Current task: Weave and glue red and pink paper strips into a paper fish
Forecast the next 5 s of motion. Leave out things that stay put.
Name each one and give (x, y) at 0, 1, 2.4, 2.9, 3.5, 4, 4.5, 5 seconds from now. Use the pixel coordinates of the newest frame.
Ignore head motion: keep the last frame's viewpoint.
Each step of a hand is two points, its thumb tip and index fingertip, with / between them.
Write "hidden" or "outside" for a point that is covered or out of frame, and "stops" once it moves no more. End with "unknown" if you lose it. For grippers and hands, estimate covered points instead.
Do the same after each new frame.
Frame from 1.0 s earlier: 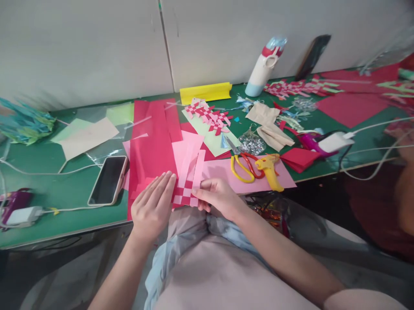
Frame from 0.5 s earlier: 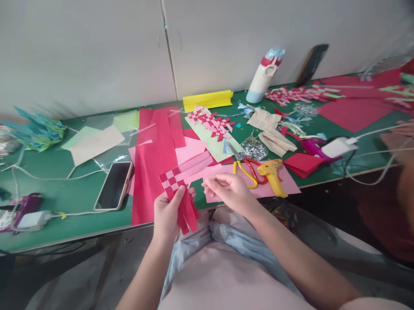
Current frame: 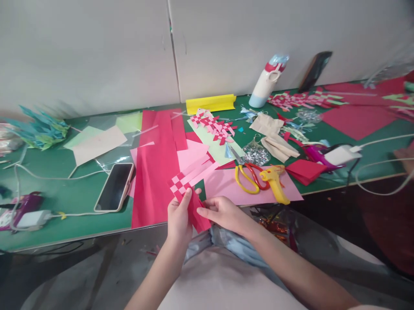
red and pink woven paper strips: (186, 183) (188, 186) (193, 186) (192, 184) (187, 183) (189, 182) (186, 186) (179, 191)
left hand: (193, 188)/(195, 190) (174, 198)/(181, 188) (181, 197)/(194, 185) (182, 198)/(194, 185) (166, 189)/(169, 182) (179, 183)/(176, 177) (177, 186)/(171, 179) (173, 192)/(162, 187)
right hand: (195, 210)/(196, 215) (206, 191)/(215, 196) (219, 194)/(222, 193) (203, 199)/(198, 191) (204, 200)/(198, 191) (204, 201)/(198, 191) (203, 200)/(197, 193) (190, 194)/(188, 191)

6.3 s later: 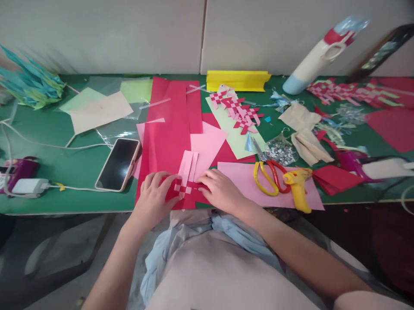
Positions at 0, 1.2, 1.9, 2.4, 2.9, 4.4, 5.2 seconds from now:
red and pink woven paper strips: (186, 183) (186, 183) (187, 184) (185, 183) (185, 183) (187, 186) (195, 195)
left hand: (179, 194)/(178, 177) (177, 186)/(179, 179) (177, 185)/(179, 178) (173, 208)/(183, 198) (179, 212)/(190, 201) (185, 201)/(182, 193) (199, 215)/(193, 205)
right hand: (201, 187)/(197, 185) (196, 190)/(197, 189) (199, 191)/(196, 190) (195, 197)/(192, 189) (195, 196)/(192, 189) (197, 195)/(193, 188) (209, 215)/(206, 197)

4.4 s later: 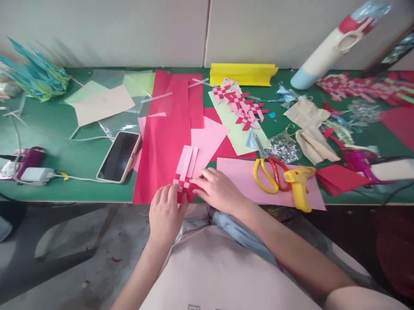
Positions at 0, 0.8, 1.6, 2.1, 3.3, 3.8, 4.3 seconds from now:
red and pink woven paper strips: (186, 180) (193, 189) stops
left hand: (183, 194)/(180, 187) (196, 208)/(190, 198) (193, 207)/(191, 198) (195, 208)/(191, 195) (197, 206)/(196, 188) (194, 205)/(195, 189) (178, 206)/(178, 189)
right hand: (195, 189)/(191, 182) (206, 210)/(204, 192) (208, 205)/(204, 193) (206, 213)/(203, 192) (204, 196)/(199, 181) stops

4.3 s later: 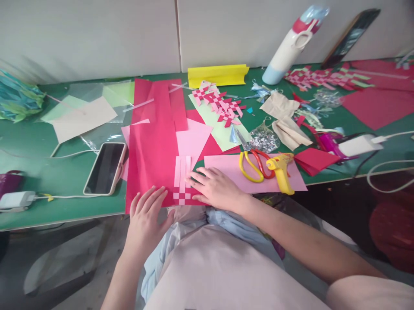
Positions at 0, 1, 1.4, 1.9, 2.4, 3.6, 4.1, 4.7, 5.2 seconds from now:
red and pink woven paper strips: (184, 190) (187, 189) (187, 188) (187, 187) (187, 181) (188, 177) stops
left hand: (171, 209)/(169, 192) (181, 207)/(193, 192) (182, 207)/(193, 192) (181, 205)/(190, 193) (183, 199)/(193, 185) (198, 199)/(194, 178) (197, 200)/(194, 179) (159, 201)/(164, 183) (195, 197)/(197, 182)
right hand: (196, 196)/(187, 181) (213, 207)/(208, 194) (216, 203)/(206, 194) (214, 196)/(206, 189) (215, 186)/(208, 181) (204, 200)/(206, 174) unknown

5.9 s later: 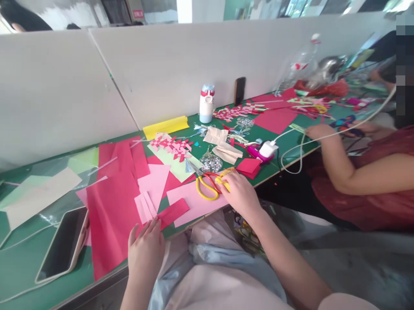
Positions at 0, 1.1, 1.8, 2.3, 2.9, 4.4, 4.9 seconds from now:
yellow hot glue gun: (225, 179) (200, 189) (188, 202) (180, 205) (201, 205) (183, 228) (182, 229)
left hand: (156, 230)/(163, 220) (159, 231)/(159, 218) (162, 234)/(159, 220) (164, 227)/(157, 219) (156, 227)/(157, 223) stops
right hand: (221, 183)/(222, 184) (205, 198)/(202, 195) (189, 212)/(188, 207) (182, 215)/(180, 210) (203, 211)/(196, 213) (189, 233)/(189, 238) (188, 235)/(186, 235)

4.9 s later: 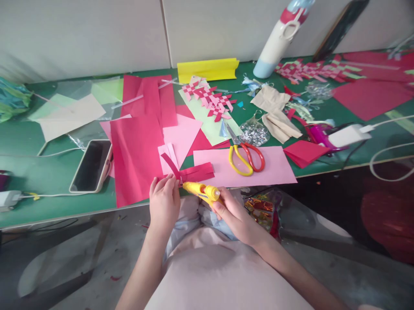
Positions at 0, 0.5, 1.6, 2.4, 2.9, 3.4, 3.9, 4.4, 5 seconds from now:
right hand: (214, 200)/(209, 199) (214, 200)/(211, 201) (214, 197)/(212, 207) (214, 200)/(214, 210) (213, 198)/(213, 209) (212, 198)/(211, 208) (215, 199)/(213, 209) (214, 198)/(211, 207) (213, 200)/(214, 210)

